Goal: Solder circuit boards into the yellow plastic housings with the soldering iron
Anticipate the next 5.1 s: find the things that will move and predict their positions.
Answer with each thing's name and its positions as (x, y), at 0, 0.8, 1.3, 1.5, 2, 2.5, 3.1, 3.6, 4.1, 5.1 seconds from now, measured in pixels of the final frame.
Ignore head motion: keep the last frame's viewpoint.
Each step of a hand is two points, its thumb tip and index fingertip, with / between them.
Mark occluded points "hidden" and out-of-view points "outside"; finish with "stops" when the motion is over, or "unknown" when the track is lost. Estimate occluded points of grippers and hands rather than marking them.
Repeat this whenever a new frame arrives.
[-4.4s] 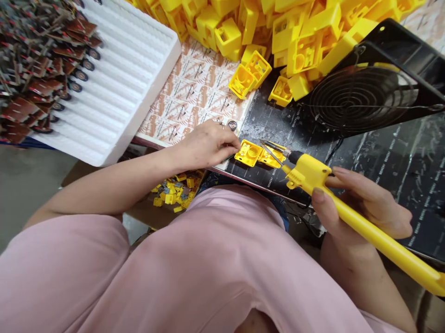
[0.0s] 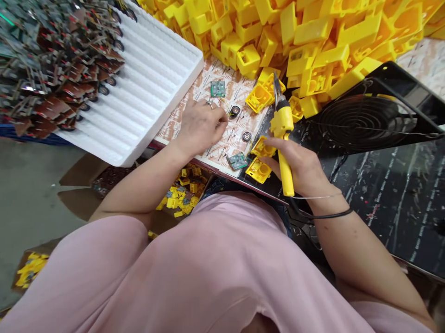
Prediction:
yellow soldering iron: (283, 139) (361, 192) (332, 196) (322, 192) (323, 194) (323, 196) (324, 198) (312, 192) (354, 188) (332, 155)
left hand: (224, 121)/(224, 124) (238, 133)/(236, 137) (256, 139)/(253, 142) (256, 140)/(252, 143) (256, 139)/(253, 144) (252, 140)/(251, 142) (247, 148)/(245, 150) (248, 148)/(242, 149) (251, 149)/(244, 150) (203, 107)/(223, 101)
right hand: (261, 157)/(263, 142) (358, 203)/(391, 157) (310, 189)/(334, 182) (297, 184)/(313, 190) unknown

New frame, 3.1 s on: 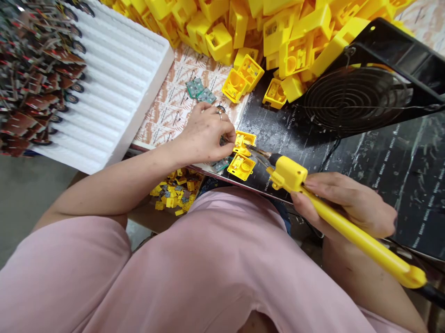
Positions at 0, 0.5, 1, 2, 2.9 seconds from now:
yellow soldering iron: (306, 192) (293, 187) (335, 180) (313, 143) (362, 166)
yellow plastic housing: (235, 86) (235, 86) (235, 86) (235, 86) (248, 132)
green circuit board: (207, 96) (207, 96) (207, 96) (206, 99) (223, 149)
left hand: (229, 143)/(229, 145) (231, 143)/(225, 145) (233, 143)/(227, 145) (179, 104)/(201, 94) (235, 125)/(238, 128)
right hand: (290, 188)/(297, 188) (273, 193)/(285, 189) (320, 183)/(370, 148) (282, 150)/(274, 146) (355, 179)/(426, 108)

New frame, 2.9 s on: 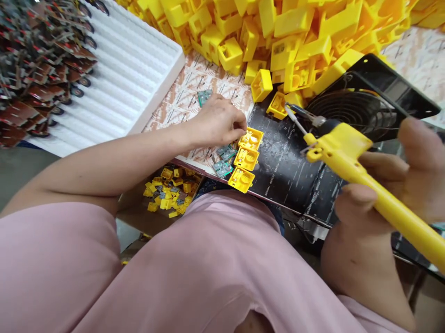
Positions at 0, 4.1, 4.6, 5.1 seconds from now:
yellow soldering iron: (358, 176) (338, 184) (376, 192) (317, 169)
yellow plastic housing: (261, 85) (261, 85) (255, 90) (245, 114)
left hand: (241, 131)/(242, 134) (235, 140)/(233, 140) (254, 105)/(260, 86) (251, 92)/(239, 104)
right hand: (353, 187)/(410, 131) (321, 181)/(369, 156) (333, 189)/(401, 169) (286, 168)/(276, 168)

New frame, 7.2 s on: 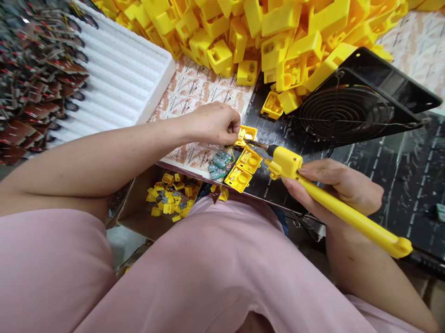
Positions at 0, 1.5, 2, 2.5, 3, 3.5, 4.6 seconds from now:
yellow soldering iron: (302, 181) hidden (337, 176) (318, 183) (297, 175) (326, 175) (287, 171)

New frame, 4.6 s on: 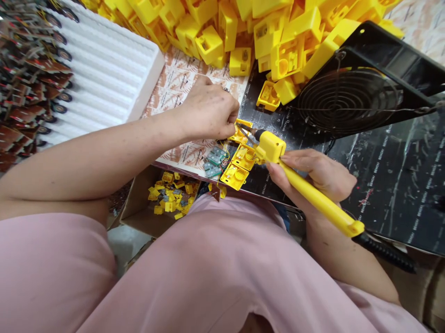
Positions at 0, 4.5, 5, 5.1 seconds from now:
yellow soldering iron: (285, 166) outside outside outside
left hand: (231, 124)/(231, 127) (339, 26)/(321, 38) (253, 57)/(253, 63) (239, 61)/(233, 68)
right hand: (266, 164)/(278, 168) outside outside outside

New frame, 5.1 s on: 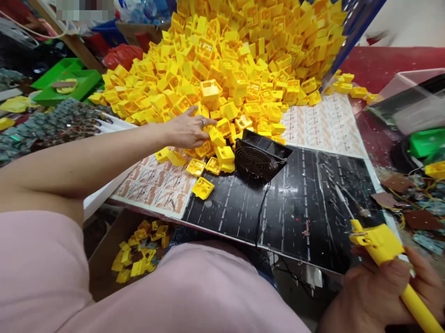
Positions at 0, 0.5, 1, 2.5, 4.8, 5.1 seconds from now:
yellow soldering iron: (393, 268) (294, 229) (224, 185) (217, 198) (234, 203) (233, 204)
yellow plastic housing: (203, 188) (203, 188) (203, 188) (207, 202) (212, 207) (212, 207)
yellow plastic housing: hidden hidden (184, 170) (174, 190) (193, 202) (193, 202)
bunch of wired circuit boards: hidden hidden hidden hidden (74, 120) (91, 112)
left hand: (201, 140)/(200, 143) (179, 165)/(188, 151) (189, 178)/(195, 180) (175, 188)/(182, 179) (69, 110)/(59, 109) (89, 116)/(100, 110)
right hand: (395, 260)/(400, 251) (265, 222)/(270, 216) (205, 198)/(208, 187) (202, 212)/(199, 197) (223, 204)/(214, 195) (222, 203)/(214, 197)

